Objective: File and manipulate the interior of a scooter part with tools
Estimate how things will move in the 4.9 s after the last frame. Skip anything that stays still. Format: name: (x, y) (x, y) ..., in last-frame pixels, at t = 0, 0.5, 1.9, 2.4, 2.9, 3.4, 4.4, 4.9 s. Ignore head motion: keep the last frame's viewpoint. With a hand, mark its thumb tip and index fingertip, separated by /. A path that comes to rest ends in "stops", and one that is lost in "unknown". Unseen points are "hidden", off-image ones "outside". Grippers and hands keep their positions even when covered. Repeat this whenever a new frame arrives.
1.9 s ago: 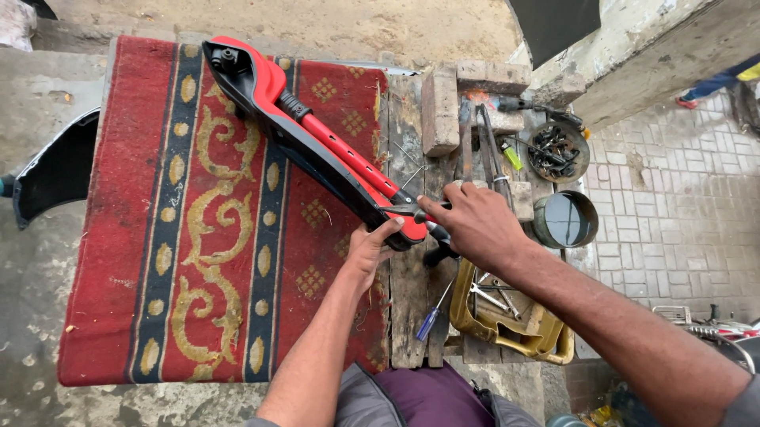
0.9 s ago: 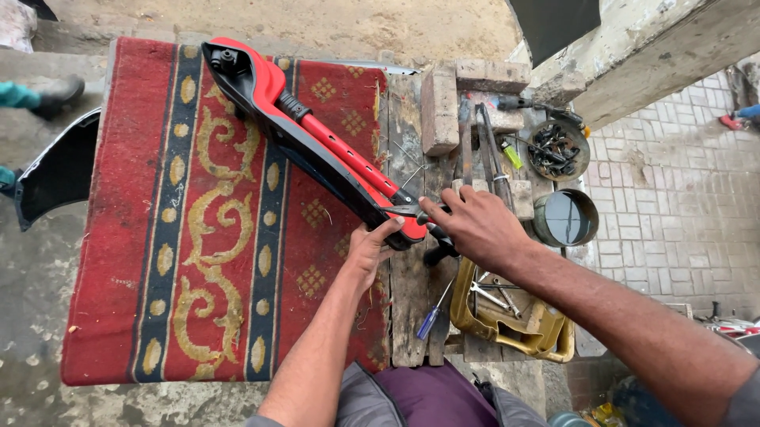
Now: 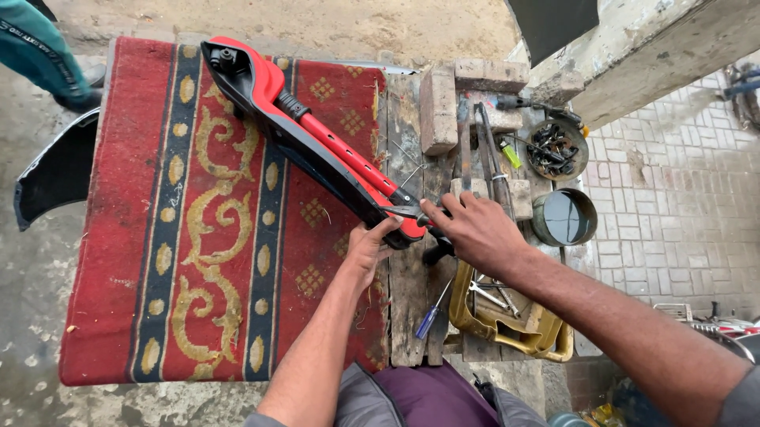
red and black folded scooter: (311, 149) (311, 149) (312, 149) (317, 148) (328, 145) (336, 144) (325, 148) (318, 147)
red-handled needle-nose pliers: (420, 217) (423, 217) (423, 217) (434, 209) (516, 223) (509, 234) (504, 244) (504, 244)
right hand: (452, 219)/(425, 202) (450, 226)/(426, 203) (448, 226)/(425, 203) (452, 215)/(429, 196) (504, 242)/(514, 221) (507, 226)/(517, 221) (490, 167)/(493, 153) (418, 230)/(392, 197)

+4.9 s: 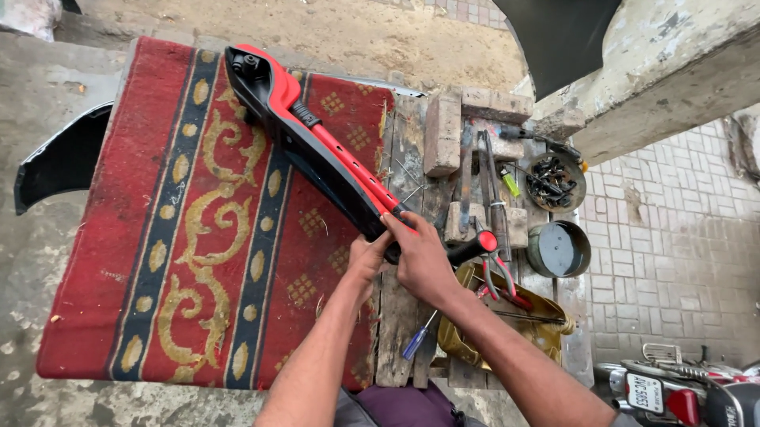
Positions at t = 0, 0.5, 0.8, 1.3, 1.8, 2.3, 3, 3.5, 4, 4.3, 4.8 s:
red and black folded scooter: (321, 161) (318, 162) (319, 161) (317, 162) (319, 161) (319, 161) (322, 162) (321, 162) (327, 164) (329, 164) (335, 167)
right hand: (411, 252)/(388, 217) (412, 245)/(379, 214) (406, 244)/(379, 221) (404, 266)/(382, 214) (411, 258)/(382, 216) (407, 262)/(380, 220) (408, 270)/(387, 223) (403, 264)/(380, 213) (468, 207)/(458, 174) (493, 226)/(505, 217) (497, 215)/(500, 212)

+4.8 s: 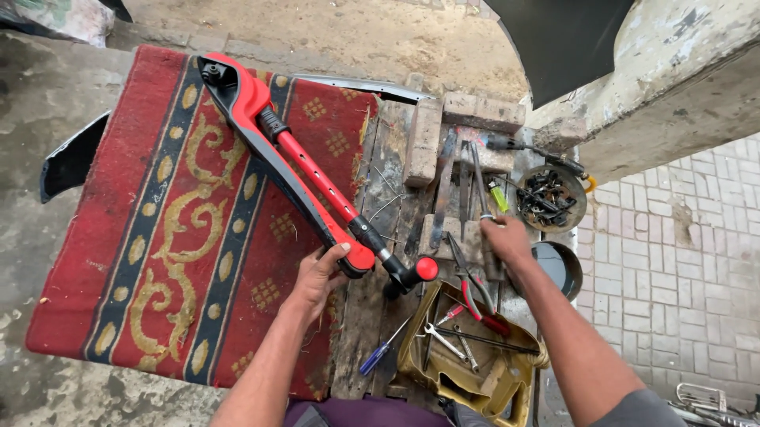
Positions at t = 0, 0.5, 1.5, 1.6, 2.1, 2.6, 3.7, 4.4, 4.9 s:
red and black folded scooter: (284, 173) (278, 175) (269, 179) stops
long flat-tipped metal tool with black handle: (482, 195) (433, 189) (382, 235) (381, 233) (378, 232) (381, 233) (383, 239) (377, 237) (382, 241)
left hand: (352, 245)/(345, 244) (346, 247)/(339, 246) (339, 255)/(333, 250) stops
right hand: (473, 229)/(481, 226) (455, 223)/(454, 196) (429, 250)/(416, 228) (429, 250)/(417, 226) (430, 248)/(418, 224) (430, 250)/(420, 228) (431, 259)/(421, 236) (426, 254)/(414, 230) (431, 256)/(420, 234)

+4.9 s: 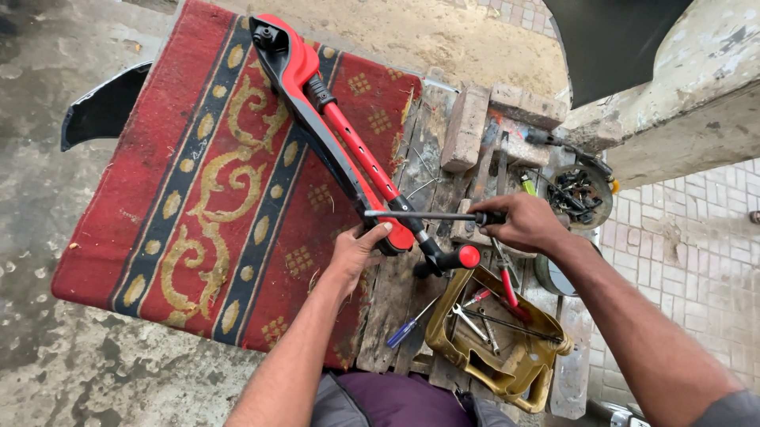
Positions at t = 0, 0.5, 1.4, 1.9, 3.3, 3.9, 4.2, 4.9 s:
long flat-tipped metal tool with black handle: (433, 216) (435, 218) (435, 214) (431, 213) (433, 203) (435, 211) (436, 201) (452, 202)
left hand: (396, 224)/(379, 222) (396, 224)/(381, 221) (405, 238)/(381, 220) (404, 239)/(382, 223) (401, 240)/(379, 224) (402, 239)/(380, 225) (406, 235)/(386, 222) (415, 226)/(400, 222)
right hand: (481, 234)/(469, 213) (484, 234)/(472, 212) (483, 230)/(471, 208) (480, 224)/(465, 203) (480, 217)/(470, 197) (482, 225)/(471, 203) (485, 214)/(474, 194) (505, 210)/(492, 190)

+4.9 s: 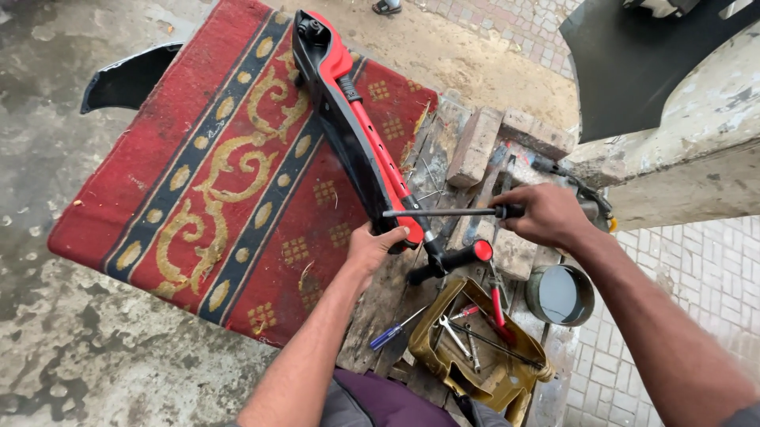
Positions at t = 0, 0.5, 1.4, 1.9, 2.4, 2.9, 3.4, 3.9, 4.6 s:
red and black folded scooter: (353, 141) (342, 144) (341, 144) (350, 143) (324, 146) (312, 143) (317, 146) stops
long flat-tipped metal tool with black handle: (452, 212) (439, 224) (431, 222) (446, 199) (401, 221) (369, 257) stops
left hand: (413, 231)/(399, 226) (398, 241)/(380, 227) (395, 242)/(377, 228) (403, 236)/(386, 227) (338, 243)/(282, 212) (307, 253)/(259, 206) (316, 260)/(264, 209) stops
right hand: (503, 227)/(492, 206) (478, 249)/(472, 227) (466, 243)/(461, 222) (480, 234)/(477, 209) (428, 250)/(430, 229) (389, 293)/(393, 272) (398, 292)/(400, 272) (400, 290)/(401, 270) (397, 298)/(401, 277)

